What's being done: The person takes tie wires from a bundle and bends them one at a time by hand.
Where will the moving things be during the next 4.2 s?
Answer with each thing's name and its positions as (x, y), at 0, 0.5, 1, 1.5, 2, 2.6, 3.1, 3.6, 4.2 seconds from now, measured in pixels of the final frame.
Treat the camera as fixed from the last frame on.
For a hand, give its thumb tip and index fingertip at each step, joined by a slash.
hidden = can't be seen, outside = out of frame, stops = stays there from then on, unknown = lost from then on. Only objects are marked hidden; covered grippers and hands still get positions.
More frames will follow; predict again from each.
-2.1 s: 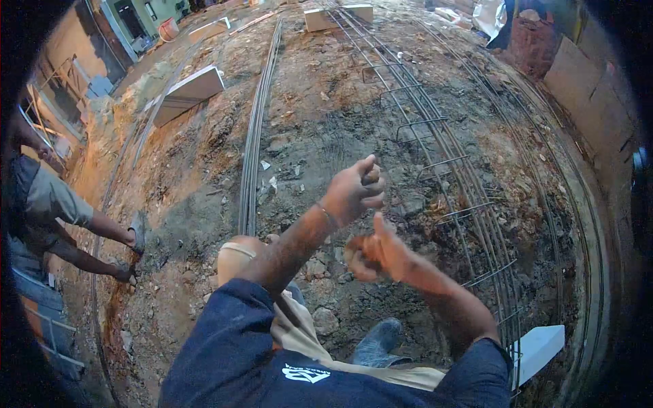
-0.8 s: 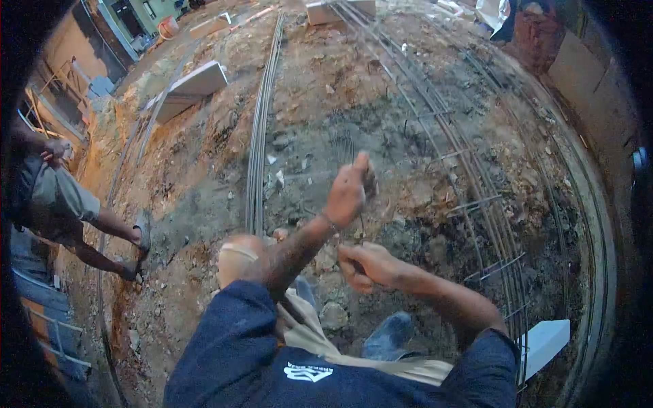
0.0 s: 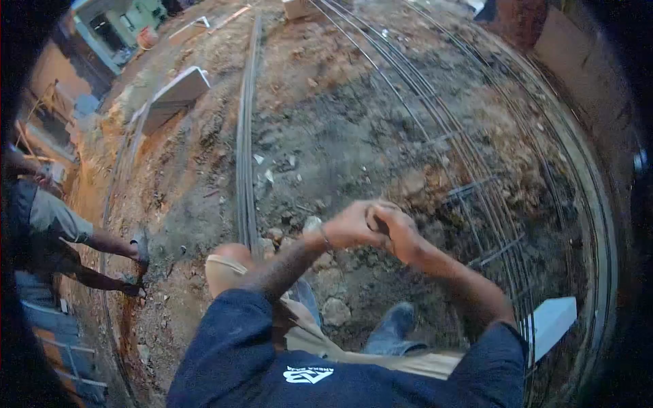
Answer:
thin dark tie wire: (375, 212) (378, 208) (376, 197) (372, 201) (372, 194) (373, 182) (376, 183) (367, 168) hidden
left hand: (388, 246)/(400, 212) (389, 239)/(391, 204) (384, 222)/(380, 190) (389, 234)/(381, 204) (377, 217)/(376, 198) (373, 215)/(372, 196) (377, 198)/(386, 208) (351, 179)/(376, 211) (345, 185)/(356, 201)
right hand: (379, 204)/(371, 220) (370, 211)/(371, 225) (372, 209)/(366, 210) (366, 215)/(366, 218) (367, 208)/(379, 192) (363, 208)/(373, 201) (375, 188)/(383, 193) (380, 189)/(381, 186) (402, 226)/(405, 225)

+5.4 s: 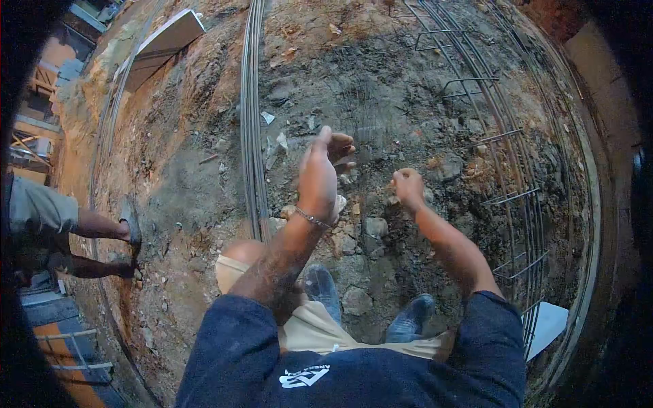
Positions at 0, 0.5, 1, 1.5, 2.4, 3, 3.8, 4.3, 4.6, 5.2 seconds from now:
thin dark tie wire: (392, 180) (447, 197) (484, 222) (490, 227) (498, 191) (538, 216) (509, 220) (487, 194) (467, 240) (492, 222)
left hand: (320, 129)/(346, 139) (407, 141)/(410, 154) (488, 137)/(495, 132) (491, 132)/(507, 139) (492, 151)/(496, 181) (455, 151)/(479, 181) (464, 177)/(482, 190) (500, 196)/(495, 180) (501, 235)/(498, 225) (475, 266)/(490, 230)
right hand: (396, 172)/(397, 176) (464, 198)/(461, 196) (487, 254)/(476, 270) (485, 257)/(484, 292) (514, 182)/(506, 181) (620, 242)/(604, 252) (603, 231)/(581, 258) (495, 191)/(473, 192) (432, 245)/(422, 252) (471, 228)/(466, 239)

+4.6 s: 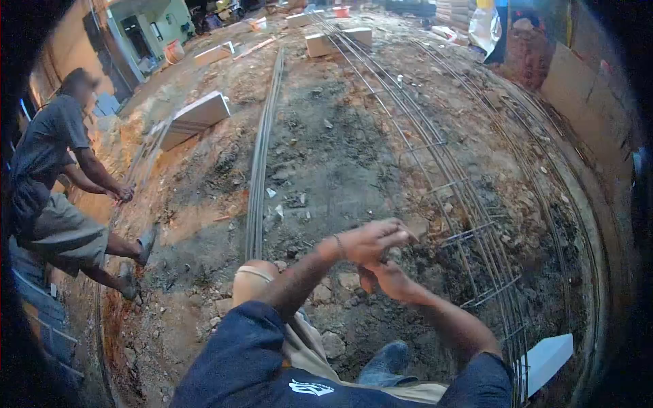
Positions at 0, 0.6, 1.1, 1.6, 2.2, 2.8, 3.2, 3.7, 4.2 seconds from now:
thin dark tie wire: (390, 251) (401, 230) (392, 220) (388, 224) (379, 229) (375, 237) (375, 234) (372, 230) hidden
left hand: (404, 233)/(411, 234) (392, 265)/(406, 240) (393, 246)/(397, 221) (390, 250)/(386, 226) (382, 247)/(382, 232) (385, 254)/(378, 252) (383, 251)/(382, 256) (372, 234)/(368, 254) (342, 214)/(347, 219)
right hand: (364, 259)/(364, 272) (383, 235)/(381, 245) (385, 240)/(378, 240) (378, 241)/(373, 244) (372, 243)/(383, 229) (373, 234)/(380, 230) (373, 232)/(376, 237) (378, 230)/(376, 228) (405, 271)/(409, 267)

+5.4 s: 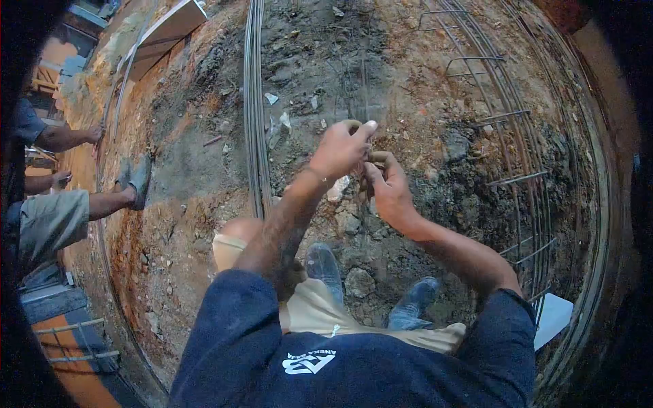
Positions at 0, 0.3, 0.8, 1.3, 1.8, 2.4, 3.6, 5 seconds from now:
thin dark tie wire: (365, 159) (403, 190) (396, 178) (386, 146) (402, 188) (486, 132) (430, 172) (445, 179)
left hand: (367, 123)/(365, 127) (414, 116)/(421, 113) (396, 73)/(402, 66) (388, 74)/(393, 66) (350, 71)/(372, 83) (420, 92)/(451, 127) (414, 106)/(426, 134) (462, 225)/(461, 159)
right hand: (368, 162)/(366, 159) (409, 200)/(396, 203) (378, 278)/(367, 257) (423, 202)/(393, 220) (440, 244)/(454, 284) (563, 125)/(557, 108) (438, 182)/(415, 209) (456, 162)/(446, 190)

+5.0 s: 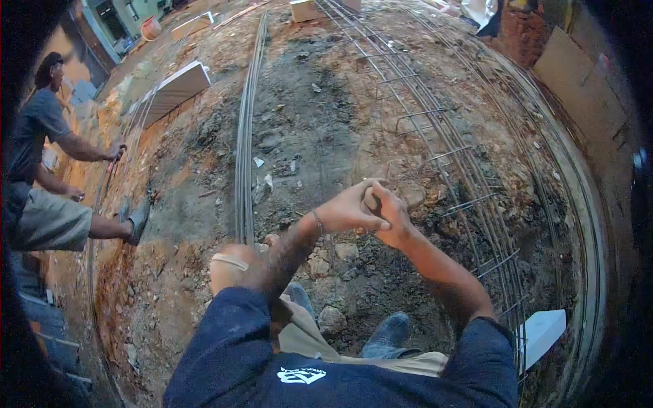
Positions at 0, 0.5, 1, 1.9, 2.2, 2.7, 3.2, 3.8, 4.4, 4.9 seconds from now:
thin dark tie wire: (371, 196) (394, 178) (384, 184) (383, 194) (379, 212) (382, 195) (383, 206) hidden hidden hidden
left hand: (386, 225)/(387, 184) (393, 219)/(397, 194) (387, 218)/(393, 201) (387, 222)/(383, 218) (382, 220)/(380, 220) (380, 201)/(387, 225) (388, 219)/(375, 236) (344, 174)/(329, 170) (348, 169)/(360, 177) (350, 141)/(372, 146)
right hand: (377, 182)/(373, 204) (381, 190)/(376, 200) (377, 196)/(370, 199) (377, 213)/(382, 210) (378, 211)/(382, 215) (391, 196)/(383, 202) (394, 203)/(386, 207) (354, 270)/(367, 271) (345, 223)/(338, 236) (367, 221)/(363, 246)

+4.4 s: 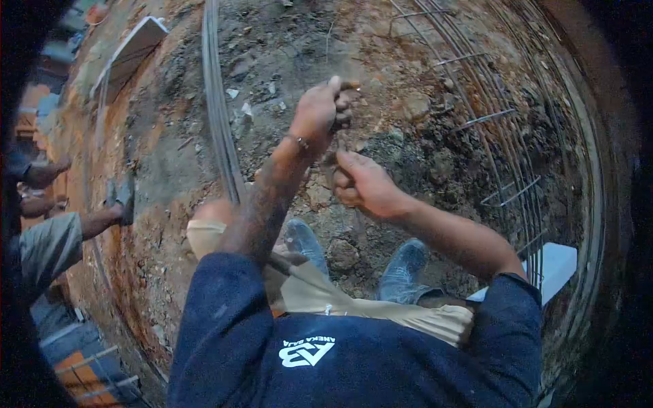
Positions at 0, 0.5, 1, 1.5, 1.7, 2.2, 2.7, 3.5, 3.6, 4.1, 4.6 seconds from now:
thin dark tie wire: (335, 128) (350, 121) (325, 110) (322, 119) (307, 107) (323, 122) (437, 27) (368, 84) (354, 97) (428, 80) (361, 133)
left hand: (337, 78)/(355, 87) (335, 40)/(368, 44) (285, 25)/(320, 21) (259, 26)/(291, 18) (265, 24)/(300, 15) (266, 27)/(299, 16) (296, 16)/(326, 37) (313, 25)/(341, 62) (300, 19)/(320, 56) (351, 64)/(391, 78) (340, 64)/(340, 87)
right hand: (342, 150)/(336, 166) (373, 147)/(372, 183) (339, 197)/(353, 204) (358, 187)/(365, 190) (403, 130)/(358, 172) (370, 154)/(374, 200) unknown

